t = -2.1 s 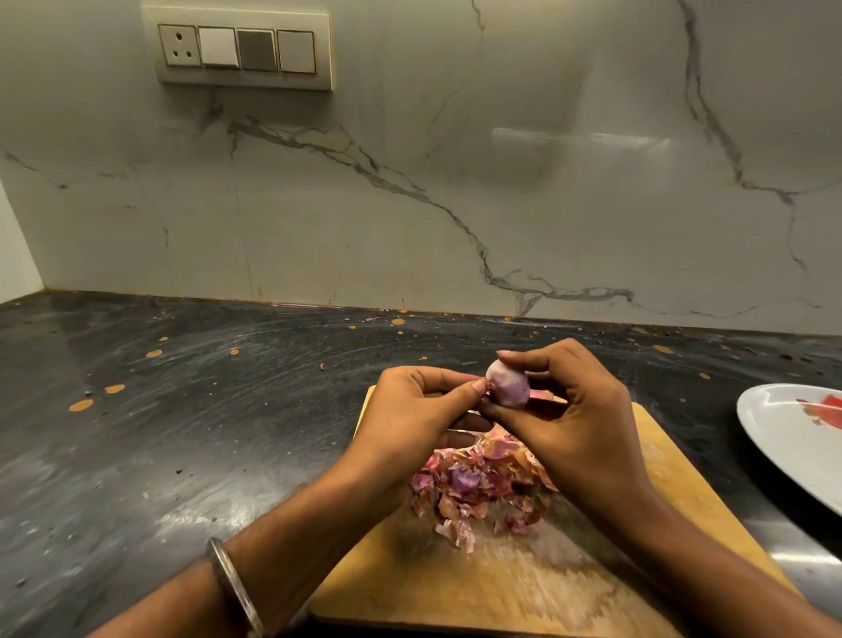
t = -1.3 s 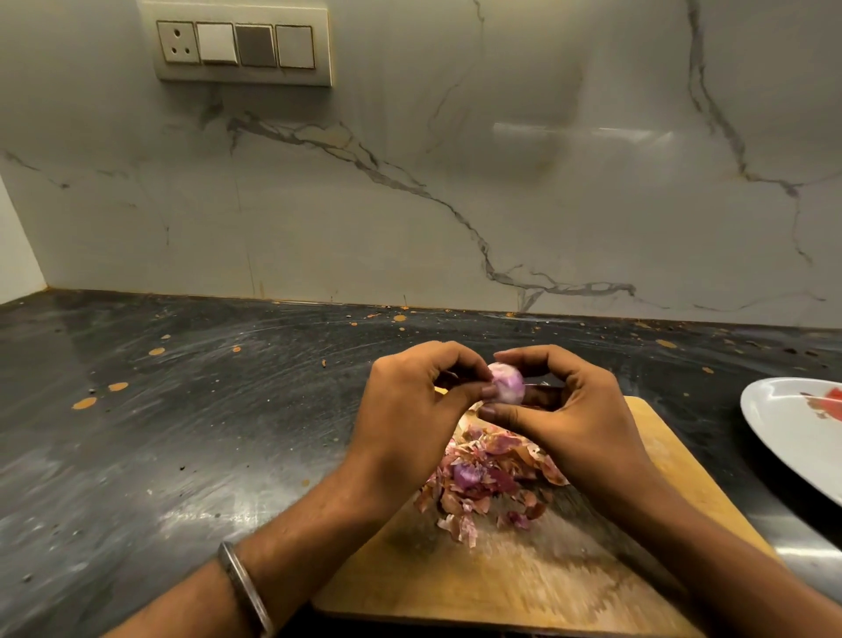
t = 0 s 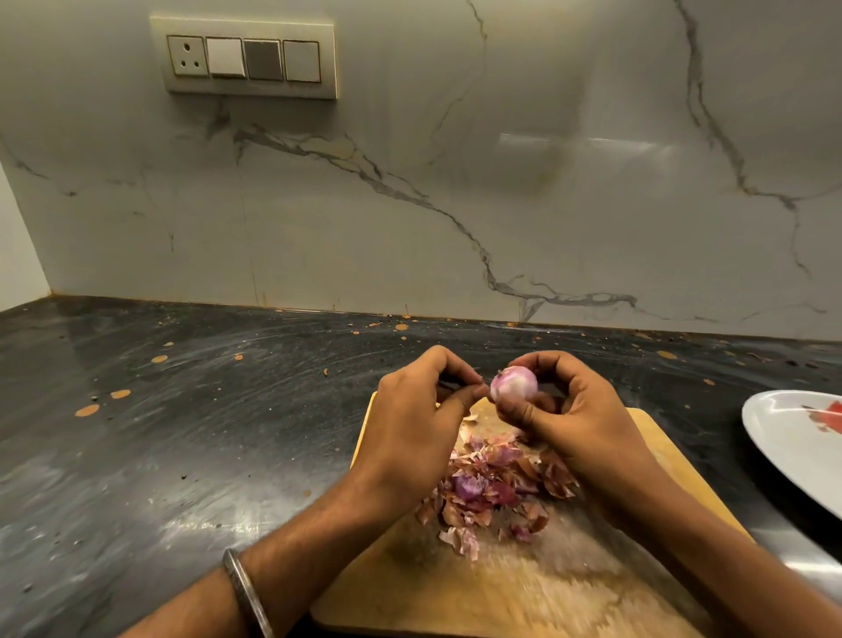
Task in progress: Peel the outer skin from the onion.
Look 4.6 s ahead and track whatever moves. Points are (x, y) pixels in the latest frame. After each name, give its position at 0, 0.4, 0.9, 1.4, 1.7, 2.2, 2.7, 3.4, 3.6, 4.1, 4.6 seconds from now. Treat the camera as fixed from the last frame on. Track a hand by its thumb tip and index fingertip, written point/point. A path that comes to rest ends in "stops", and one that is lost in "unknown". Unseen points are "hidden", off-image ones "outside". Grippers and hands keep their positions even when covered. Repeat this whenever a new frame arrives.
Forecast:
small pale purple onion: (514, 385) (510, 396) (514, 400) (506, 395) (504, 396) (509, 398) (508, 399) (505, 400) (504, 405) (496, 410) (504, 398)
left hand: (477, 387)/(478, 383) (506, 397)/(502, 375) (504, 401)/(507, 380) (488, 399)/(497, 375) (476, 395)/(487, 388) (492, 400)/(496, 382) (482, 387)/(489, 385) (491, 396)/(495, 388) (489, 394)/(497, 397) (472, 386)/(480, 396) (472, 391)/(477, 381)
right hand: (502, 409)/(508, 372) (478, 433)/(499, 377) (485, 423)/(499, 373) (484, 424)/(497, 357) (487, 425)/(494, 359) (484, 422)/(496, 362) (482, 421)/(495, 367) (484, 427)/(486, 362) (484, 429)/(487, 363) (475, 435)/(479, 367) (484, 427)/(491, 357)

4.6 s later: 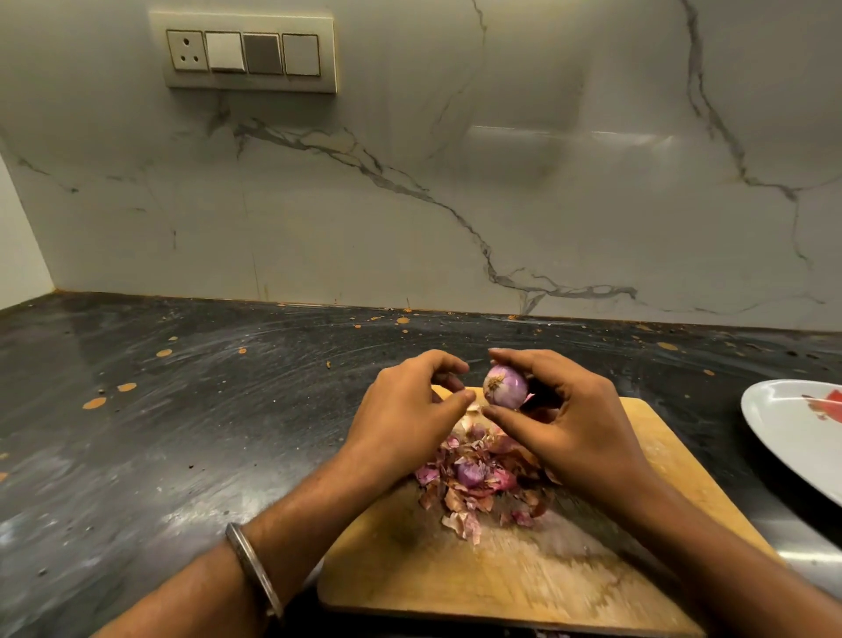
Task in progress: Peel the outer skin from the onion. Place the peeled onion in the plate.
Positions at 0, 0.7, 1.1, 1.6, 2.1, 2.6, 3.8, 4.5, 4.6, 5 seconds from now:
small pale purple onion: (505, 387) (503, 386) (497, 378) (603, 383) outside hidden outside stops
reddish pink onion: hidden (535, 402) (535, 402) (535, 402) (535, 402) (535, 402) (530, 403) (495, 373) (494, 375) (494, 381)
left hand: (473, 381)/(479, 372) (493, 378)/(491, 372) (492, 394)/(491, 360) (603, 404)/(594, 363) outside outside (505, 401)/(506, 374) (491, 366)/(498, 347) (487, 365)/(496, 350) (488, 363)/(502, 356)
right hand: (485, 416)/(492, 347) (492, 416)/(495, 347) (499, 403)/(500, 346) (606, 409)/(623, 337) outside outside (514, 418)/(514, 378) (505, 365)/(493, 345) (505, 366)/(494, 345) (512, 374)/(505, 358)

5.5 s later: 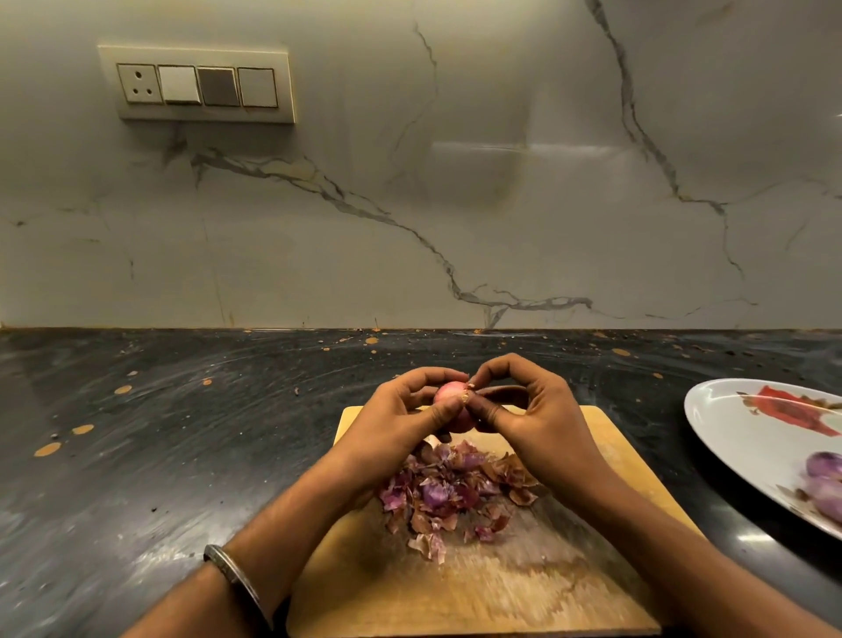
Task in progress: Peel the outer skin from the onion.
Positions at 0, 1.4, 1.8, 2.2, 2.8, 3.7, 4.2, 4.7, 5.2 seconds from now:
reddish pink onion: (455, 405) (425, 395) (444, 411) (467, 408) (451, 397) (435, 384) (449, 399) stops
left hand: (460, 401)/(467, 379) (407, 371)/(444, 373) (441, 376)/(470, 386) (458, 393)/(475, 388) (444, 381)/(461, 375) (420, 375)/(447, 356) (449, 398)/(456, 373) (463, 411)/(456, 378) (454, 403)/(457, 373)
right hand: (463, 404)/(466, 390) (465, 416)/(449, 418) (458, 406)/(463, 390) (482, 388)/(480, 394) (462, 395)/(462, 372) (471, 419)/(450, 420) (469, 398)/(462, 378) (472, 403)/(469, 395) (482, 391)/(482, 389)

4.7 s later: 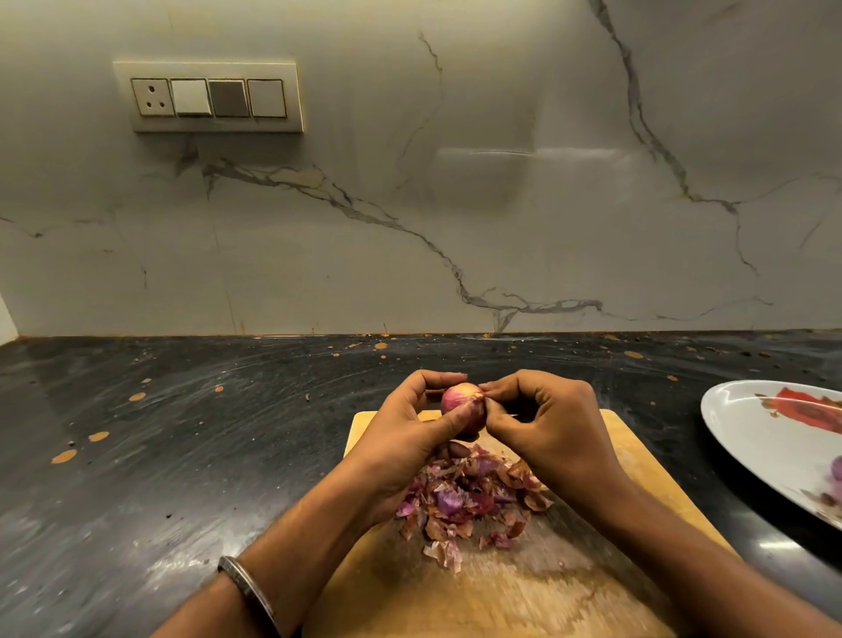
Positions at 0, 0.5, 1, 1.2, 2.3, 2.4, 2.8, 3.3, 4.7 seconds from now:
left hand: (476, 415)/(468, 382) (467, 407)/(469, 376) (471, 407)/(477, 381) (469, 408)/(470, 372) (462, 403)/(466, 371) (466, 410)/(472, 378) (472, 416)/(475, 381) (472, 413)/(475, 381) (462, 399)/(470, 372)
right hand: (485, 407)/(481, 399) (495, 395)/(494, 392) (482, 398)/(472, 376) (495, 397)/(485, 382) (483, 392)/(482, 378) (479, 396)/(474, 379) (482, 407)/(478, 397) (486, 403)/(486, 401) (486, 397)/(472, 374)

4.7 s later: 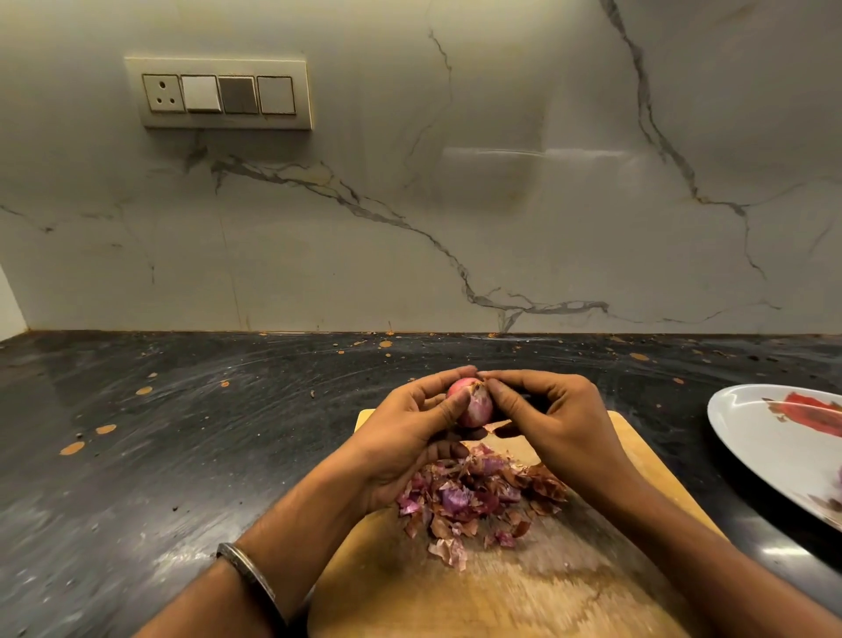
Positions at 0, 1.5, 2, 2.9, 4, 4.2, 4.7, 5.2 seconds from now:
reddish pink onion: (470, 403) (477, 406) (471, 403) (471, 406) (474, 401) (475, 400) (444, 393) (440, 388)
left hand: (469, 398)/(477, 371) (471, 402)/(483, 378) (458, 397)/(482, 380) (462, 381)/(473, 392) (473, 392)/(485, 375) (488, 412)/(490, 372) (455, 384)/(459, 364) (430, 355)/(455, 373)
right hand: (492, 396)/(479, 373) (504, 389)/(500, 385) (507, 394)/(493, 381) (494, 399)/(491, 401) (490, 404)/(488, 402) (492, 403)/(492, 404) (492, 407)/(476, 407) (479, 402)/(463, 432)

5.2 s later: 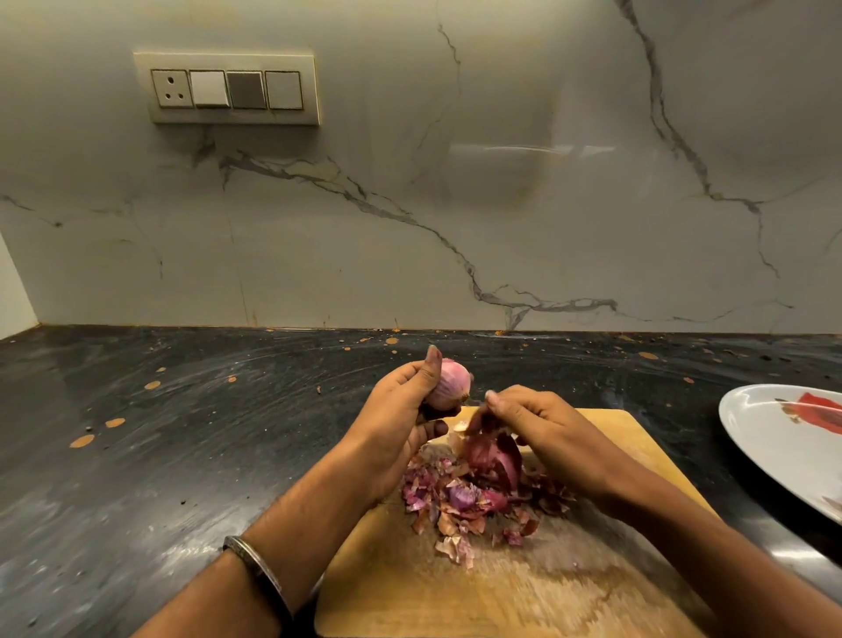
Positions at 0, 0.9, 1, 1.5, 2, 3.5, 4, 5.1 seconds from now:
reddish pink onion: (447, 384) (484, 396) (483, 395) (491, 398) (496, 405) (492, 391) (490, 396) (498, 379)
left hand: (437, 352)/(462, 370) (471, 389)/(480, 371) (471, 388)/(480, 370) (469, 390)/(479, 375) (468, 388)/(479, 376) (460, 372)/(477, 361) (463, 376)/(470, 378) (441, 382)/(463, 384)
right hand: (486, 399)/(471, 429) (492, 402)/(485, 364) (486, 404)/(482, 365) (501, 385)/(482, 356) (510, 369)/(470, 383) (478, 417)/(483, 365) (477, 421)/(478, 372) (516, 374)/(490, 349)

